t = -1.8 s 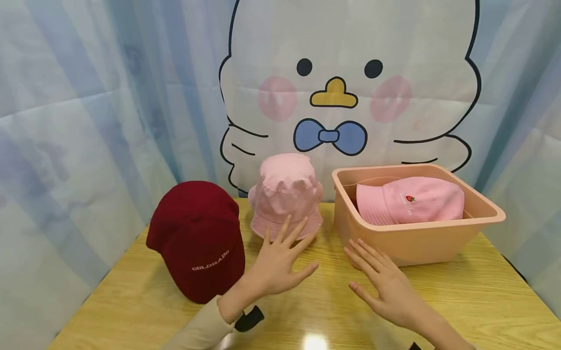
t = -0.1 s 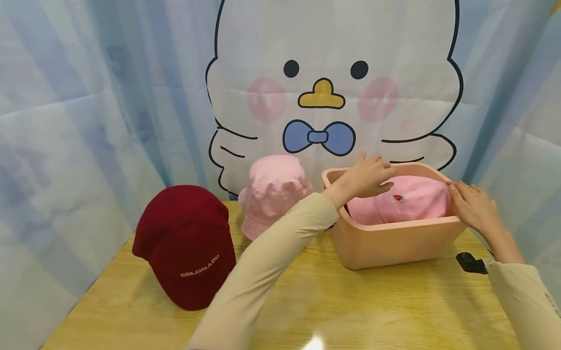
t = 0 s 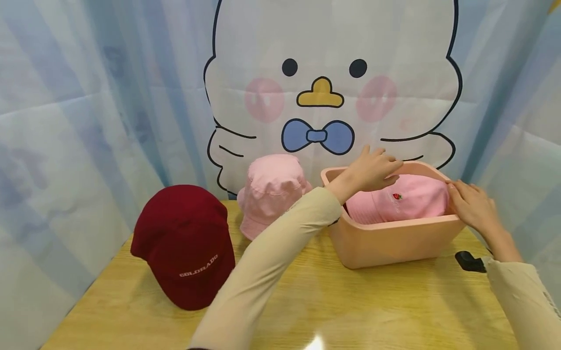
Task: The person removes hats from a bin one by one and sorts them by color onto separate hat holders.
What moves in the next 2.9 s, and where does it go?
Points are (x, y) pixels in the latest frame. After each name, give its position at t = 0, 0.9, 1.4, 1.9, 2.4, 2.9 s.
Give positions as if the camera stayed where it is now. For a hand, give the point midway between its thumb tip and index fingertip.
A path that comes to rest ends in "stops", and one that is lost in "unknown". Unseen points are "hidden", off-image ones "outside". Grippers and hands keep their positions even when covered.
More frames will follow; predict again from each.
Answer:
pink bucket hat with strawberry embroidery: (402, 200) (402, 200) (409, 200) (407, 200) (396, 189) (376, 166)
left hand: (399, 174) (427, 192) (413, 193) (414, 193) (401, 161) (374, 123)

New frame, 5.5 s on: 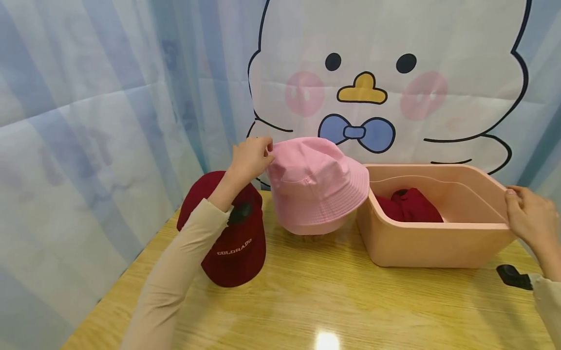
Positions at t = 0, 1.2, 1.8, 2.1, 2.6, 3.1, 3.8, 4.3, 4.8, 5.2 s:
pink bucket hat with strawberry embroidery: (316, 181) (315, 183) (307, 176) (306, 181) (307, 181) (307, 187) (308, 183) (309, 191) stops
left hand: (273, 154) (283, 217) (270, 207) (274, 206) (279, 208) (272, 211) (274, 204) (279, 215) (284, 228) (297, 226)
right hand: (511, 188) (353, 212) (346, 201) (342, 207) (344, 210) unknown

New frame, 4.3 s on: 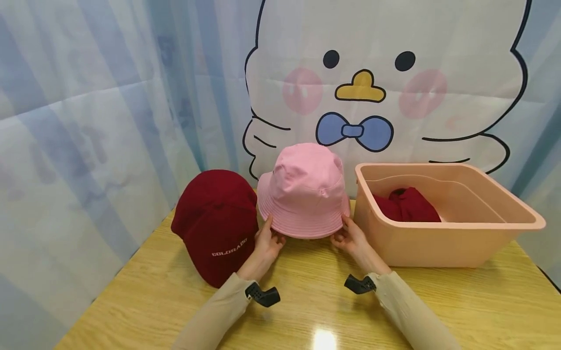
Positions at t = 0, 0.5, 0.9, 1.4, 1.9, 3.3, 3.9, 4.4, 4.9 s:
maroon Colorado baseball cap: (408, 207) (408, 207) (408, 207) (408, 207) (408, 207) (408, 207) (417, 210) (412, 203) (406, 178)
left hand: (276, 215) (281, 227) (294, 226) (328, 186) (370, 147) (411, 195) (412, 201) (419, 181) (407, 135)
right hand: (341, 215) (342, 222) (356, 223) (451, 195) unknown

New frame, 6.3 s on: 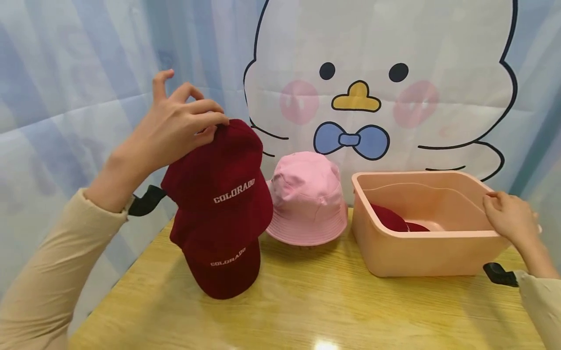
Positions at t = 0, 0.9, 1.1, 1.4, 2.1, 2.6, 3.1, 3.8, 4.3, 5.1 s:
maroon Colorado baseball cap: hidden (221, 234) (221, 237) (217, 223) (218, 237) (213, 179) (219, 237) (222, 232) (217, 229) (217, 229)

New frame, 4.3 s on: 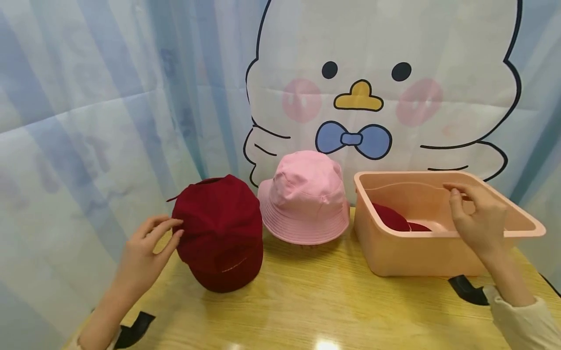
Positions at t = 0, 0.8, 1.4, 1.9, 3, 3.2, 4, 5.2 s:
left hand: (187, 229) (195, 263) (200, 266) (188, 246) (176, 249) (183, 230) (356, 184) (390, 206)
right hand: (448, 187) (277, 249) (264, 248) (256, 231) (283, 239) (312, 227) (498, 199) (499, 199)

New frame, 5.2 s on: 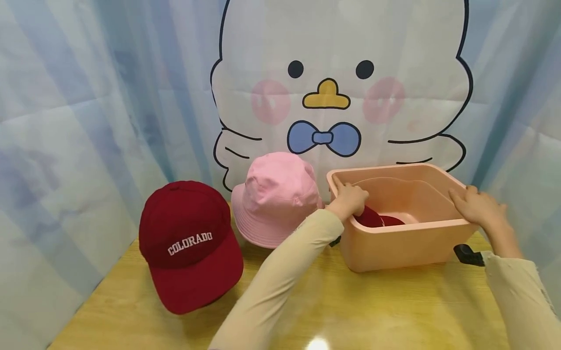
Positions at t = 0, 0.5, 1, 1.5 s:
maroon Colorado baseball cap: (373, 218) (372, 218) (372, 214) (369, 206)
left hand: (362, 202) (359, 200) (366, 194) (372, 177)

